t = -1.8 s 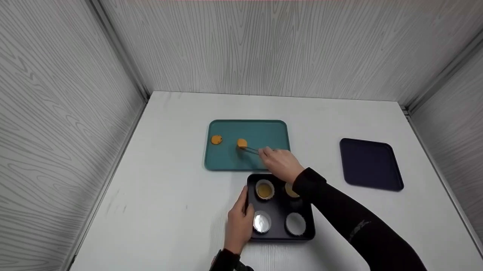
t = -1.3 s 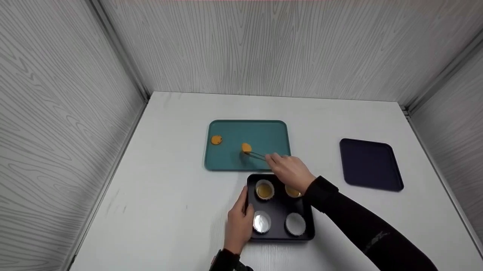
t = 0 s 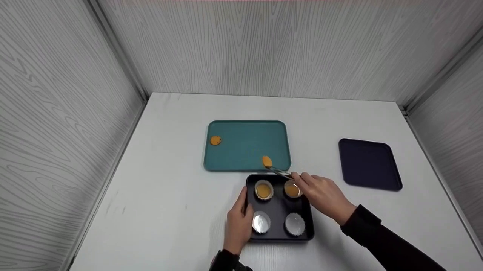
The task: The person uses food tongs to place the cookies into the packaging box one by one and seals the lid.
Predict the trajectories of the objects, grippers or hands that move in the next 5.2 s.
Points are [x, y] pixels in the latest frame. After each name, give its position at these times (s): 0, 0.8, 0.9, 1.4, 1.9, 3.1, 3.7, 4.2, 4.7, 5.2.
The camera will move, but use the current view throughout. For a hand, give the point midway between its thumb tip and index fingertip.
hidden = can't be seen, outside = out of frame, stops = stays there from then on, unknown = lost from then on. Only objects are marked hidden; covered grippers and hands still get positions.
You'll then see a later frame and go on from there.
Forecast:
metal food tongs: [285, 174] [300, 193] [300, 195] [306, 208] [312, 219] [312, 226] [311, 225] [312, 224] [312, 214] [306, 195]
orange cookie: [266, 161] [278, 176] [279, 178] [284, 194] [290, 208] [292, 218] stops
right hand: [295, 175] [308, 191] [310, 194] [315, 209] [321, 219] [322, 227] [318, 225] [317, 223] [318, 215] [313, 196]

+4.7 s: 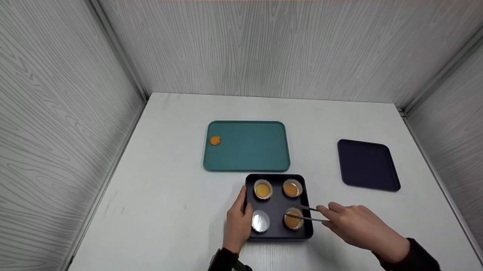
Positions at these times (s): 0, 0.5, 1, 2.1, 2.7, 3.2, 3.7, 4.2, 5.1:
metal food tongs: [311, 214] [305, 195] [299, 183] [276, 154] [262, 145] [251, 144] [244, 145] [237, 145] [231, 144]
right hand: [318, 214] [312, 196] [304, 183] [279, 155] [264, 146] [253, 142] [247, 143] [241, 144] [234, 143]

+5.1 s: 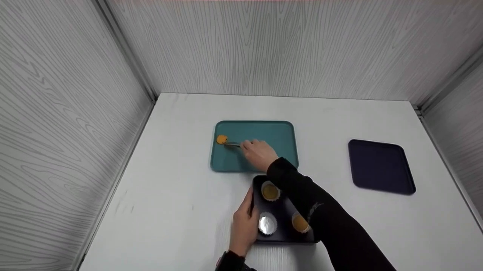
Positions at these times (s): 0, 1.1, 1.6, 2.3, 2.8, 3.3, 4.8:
metal food tongs: [238, 145] [251, 142] [248, 145] [238, 143] [236, 144] [236, 148] [247, 149]
orange cookie: [222, 139] [221, 139] [221, 139] [222, 138] [220, 139] [219, 145] [230, 147]
teal tray: [254, 146] [254, 146] [254, 146] [254, 146] [254, 147] [255, 150] [266, 152]
right hand: [241, 144] [253, 142] [249, 145] [240, 144] [241, 145] [241, 146] [251, 147]

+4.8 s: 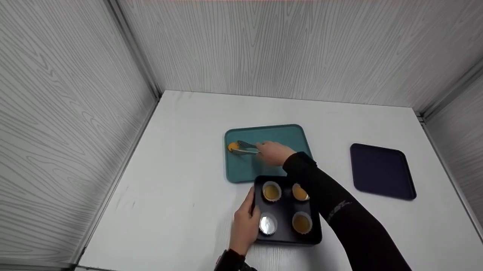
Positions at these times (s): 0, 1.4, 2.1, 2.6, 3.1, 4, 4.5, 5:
metal food tongs: [250, 149] [256, 152] [266, 141] [264, 140] [264, 140] [266, 140] [267, 140] [271, 138]
orange cookie: [233, 146] [249, 134] [251, 136] [252, 135] [251, 135] [255, 134] [259, 131] [261, 129]
right hand: [254, 147] [259, 150] [268, 141] [267, 141] [268, 139] [268, 138] [269, 138] [275, 137]

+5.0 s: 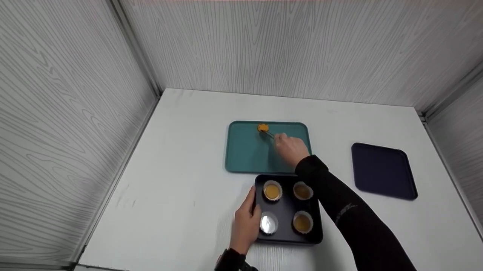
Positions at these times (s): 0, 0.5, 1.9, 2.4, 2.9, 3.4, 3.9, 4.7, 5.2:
metal food tongs: [272, 137] [273, 133] [279, 136] [281, 139] [276, 135] [272, 135] [273, 136] [259, 140] [262, 141]
orange cookie: [263, 128] [264, 127] [262, 128] [263, 131] [261, 131] [258, 132] [256, 136] [247, 139] [250, 140]
right hand: [276, 136] [274, 133] [281, 140] [282, 139] [278, 139] [273, 139] [272, 135] [258, 137] [262, 139]

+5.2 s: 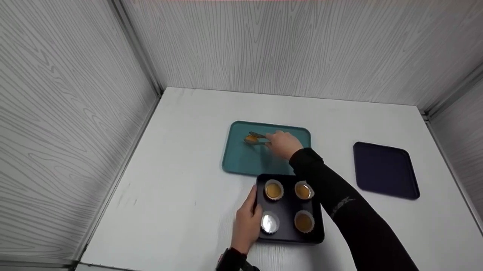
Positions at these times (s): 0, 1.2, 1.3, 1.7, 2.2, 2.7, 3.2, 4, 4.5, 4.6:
metal food tongs: [263, 140] [271, 142] [271, 142] [271, 145] [273, 148] [281, 154] [293, 167] [295, 209] [292, 217] [291, 217]
orange cookie: [251, 139] [259, 140] [259, 140] [258, 143] [258, 146] [263, 150] [273, 164] [273, 210] [270, 218] [269, 219]
right hand: [263, 138] [272, 139] [271, 139] [270, 142] [273, 146] [282, 152] [296, 167] [298, 205] [295, 213] [295, 213]

